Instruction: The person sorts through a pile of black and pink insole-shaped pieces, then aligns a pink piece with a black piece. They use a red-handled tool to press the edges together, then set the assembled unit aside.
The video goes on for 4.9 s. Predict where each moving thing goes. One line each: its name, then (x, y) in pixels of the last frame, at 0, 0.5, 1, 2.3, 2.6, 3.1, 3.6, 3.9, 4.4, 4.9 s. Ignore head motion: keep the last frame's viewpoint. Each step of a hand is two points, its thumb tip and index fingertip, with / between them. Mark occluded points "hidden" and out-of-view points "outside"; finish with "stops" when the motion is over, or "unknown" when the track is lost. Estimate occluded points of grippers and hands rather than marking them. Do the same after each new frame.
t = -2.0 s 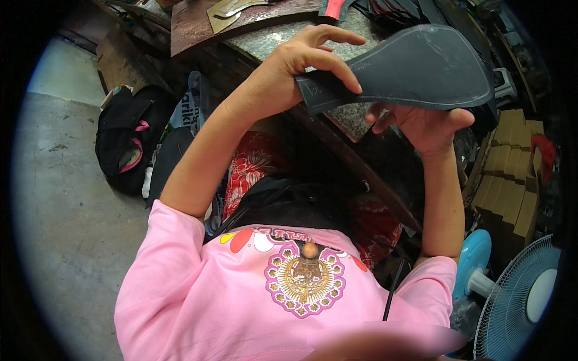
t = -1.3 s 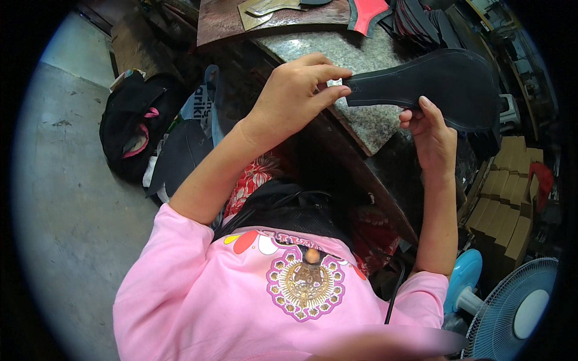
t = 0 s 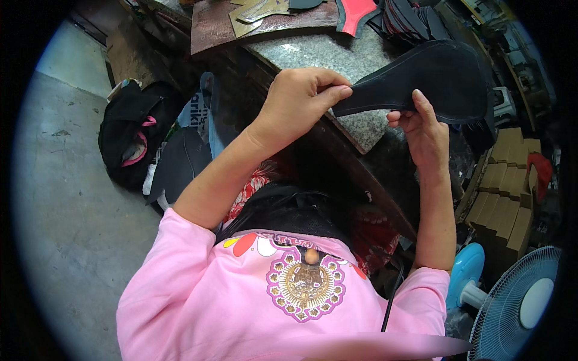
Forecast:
black and pink insole-shaped piece: (423, 84) (406, 81) (390, 106) (378, 114) (372, 111) (372, 108) (371, 107) (366, 109) (365, 110) (360, 113)
left hand: (345, 93)/(344, 85) (332, 84)/(334, 75) (331, 88)/(330, 84) (343, 97)/(339, 92) (342, 95)/(340, 89) (348, 90)/(346, 85) (352, 89)/(349, 81) (351, 88)/(351, 82) (359, 87)/(356, 81) (355, 84)/(353, 76)
right hand: (416, 91)/(398, 91) (444, 93)/(442, 82) (428, 99)/(422, 93) (410, 100)/(405, 95) (409, 98)/(404, 92) (409, 98)/(404, 90) (407, 98)/(401, 89) (403, 95)/(398, 92) (400, 98)/(396, 92) (394, 99)/(390, 95)

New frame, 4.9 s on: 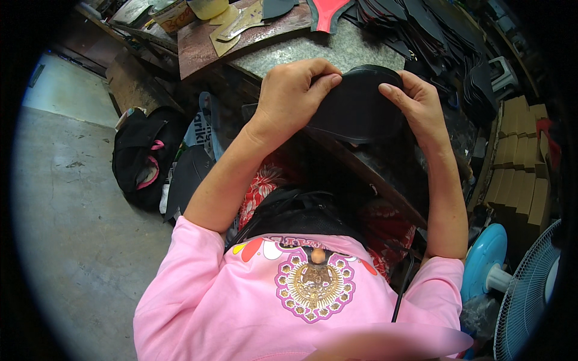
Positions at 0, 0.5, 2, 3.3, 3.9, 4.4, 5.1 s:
black and pink insole-shaped piece: (348, 106) (351, 114) (352, 125) (383, 58) (344, 118) (350, 109) (347, 111)
left hand: (336, 79)/(334, 72) (351, 92)/(346, 81) (351, 98)/(344, 93) (239, 53)/(256, 53) (338, 92)/(344, 82) (334, 87)/(329, 81) (334, 90)/(332, 83)
right hand: (379, 86)/(375, 83) (376, 86)/(376, 89) (376, 81)/(372, 87) (418, 65)/(418, 58) (363, 105)/(356, 101) (370, 91)/(367, 93) (366, 93)/(361, 103)

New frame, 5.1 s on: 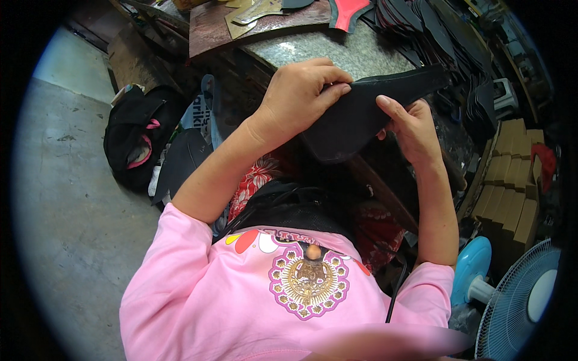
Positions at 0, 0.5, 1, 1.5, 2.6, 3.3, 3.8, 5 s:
black and pink insole-shaped piece: (357, 110) (351, 114) (341, 122) (335, 127) (324, 127) (326, 125) (325, 117) (345, 111)
left hand: (347, 88)/(346, 81) (343, 92)/(341, 86) (349, 91)/(350, 85) (353, 91)/(352, 87) (362, 90)/(356, 85) (374, 87)/(369, 81) (384, 85)/(375, 89) (370, 85)/(360, 84)
right hand: (378, 96)/(369, 105) (379, 97)/(373, 112) (381, 95)/(373, 110) (380, 94)/(372, 107) (380, 93)/(373, 97) (378, 92)/(369, 100) (375, 93)/(369, 103) (403, 70)/(401, 55)

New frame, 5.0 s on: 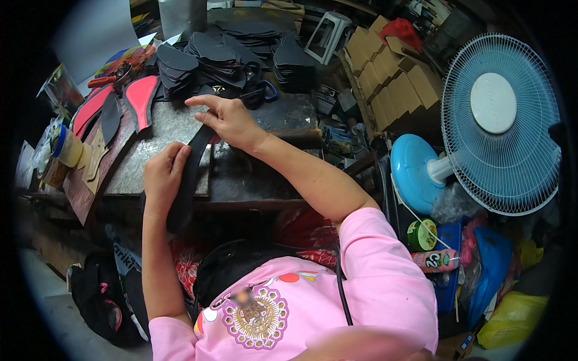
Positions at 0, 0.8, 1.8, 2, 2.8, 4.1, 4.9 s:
black and pink insole-shaped piece: (187, 180) (179, 174) stops
dark cobbler's hammer: (284, 136) (265, 116) (183, 111) (173, 140) (204, 91) (214, 137) (228, 110)
left hand: (187, 147)/(184, 151) (171, 161)/(155, 149) (191, 213)/(167, 184) (189, 213)/(168, 184) (187, 211)/(168, 188) (188, 207)/(169, 188) (189, 205)/(170, 188)
right hand: (196, 114)/(188, 105) (285, 128)/(280, 109) (209, 112)/(198, 94) (196, 137)/(182, 120) (223, 104)/(215, 82) (239, 136)/(228, 117) (248, 110)/(241, 91)

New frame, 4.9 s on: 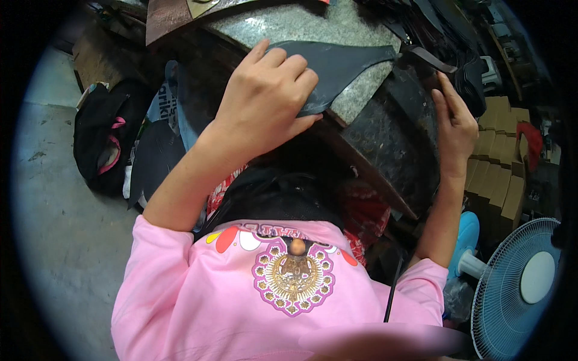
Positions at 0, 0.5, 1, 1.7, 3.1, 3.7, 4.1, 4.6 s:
dark cobbler's hammer: (428, 77) (440, 60) (452, 53) (419, 62) (442, 137) (449, 155) stops
left hand: (305, 113)/(307, 81) (302, 116)/(308, 81) (305, 115)/(308, 81) (302, 117)/(309, 78) (284, 113)/(304, 72) (281, 123)/(304, 78) stops
right hand: (433, 92)/(441, 71) (437, 79)/(444, 59) (447, 72)/(454, 51) (430, 75)/(434, 60) (439, 151)/(449, 138) (386, 87)/(394, 80) (404, 72)/(410, 63) (467, 108)/(471, 94)

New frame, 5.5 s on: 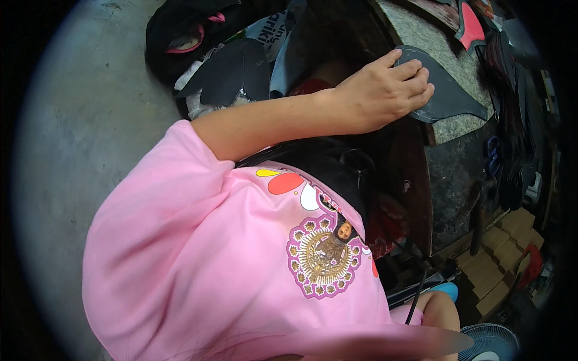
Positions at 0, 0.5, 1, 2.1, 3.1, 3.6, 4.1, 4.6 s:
black and pink insole-shaped piece: (435, 92) (438, 89) (453, 98) (461, 129) (476, 137) (470, 135) (474, 137) (463, 118)
left hand: (402, 101)/(429, 89) (404, 100)/(429, 90) (430, 90)/(452, 81) (471, 122)/(472, 114) (472, 123)/(481, 122) (473, 123)/(486, 121) (473, 119)/(476, 117) (456, 117)/(460, 109)

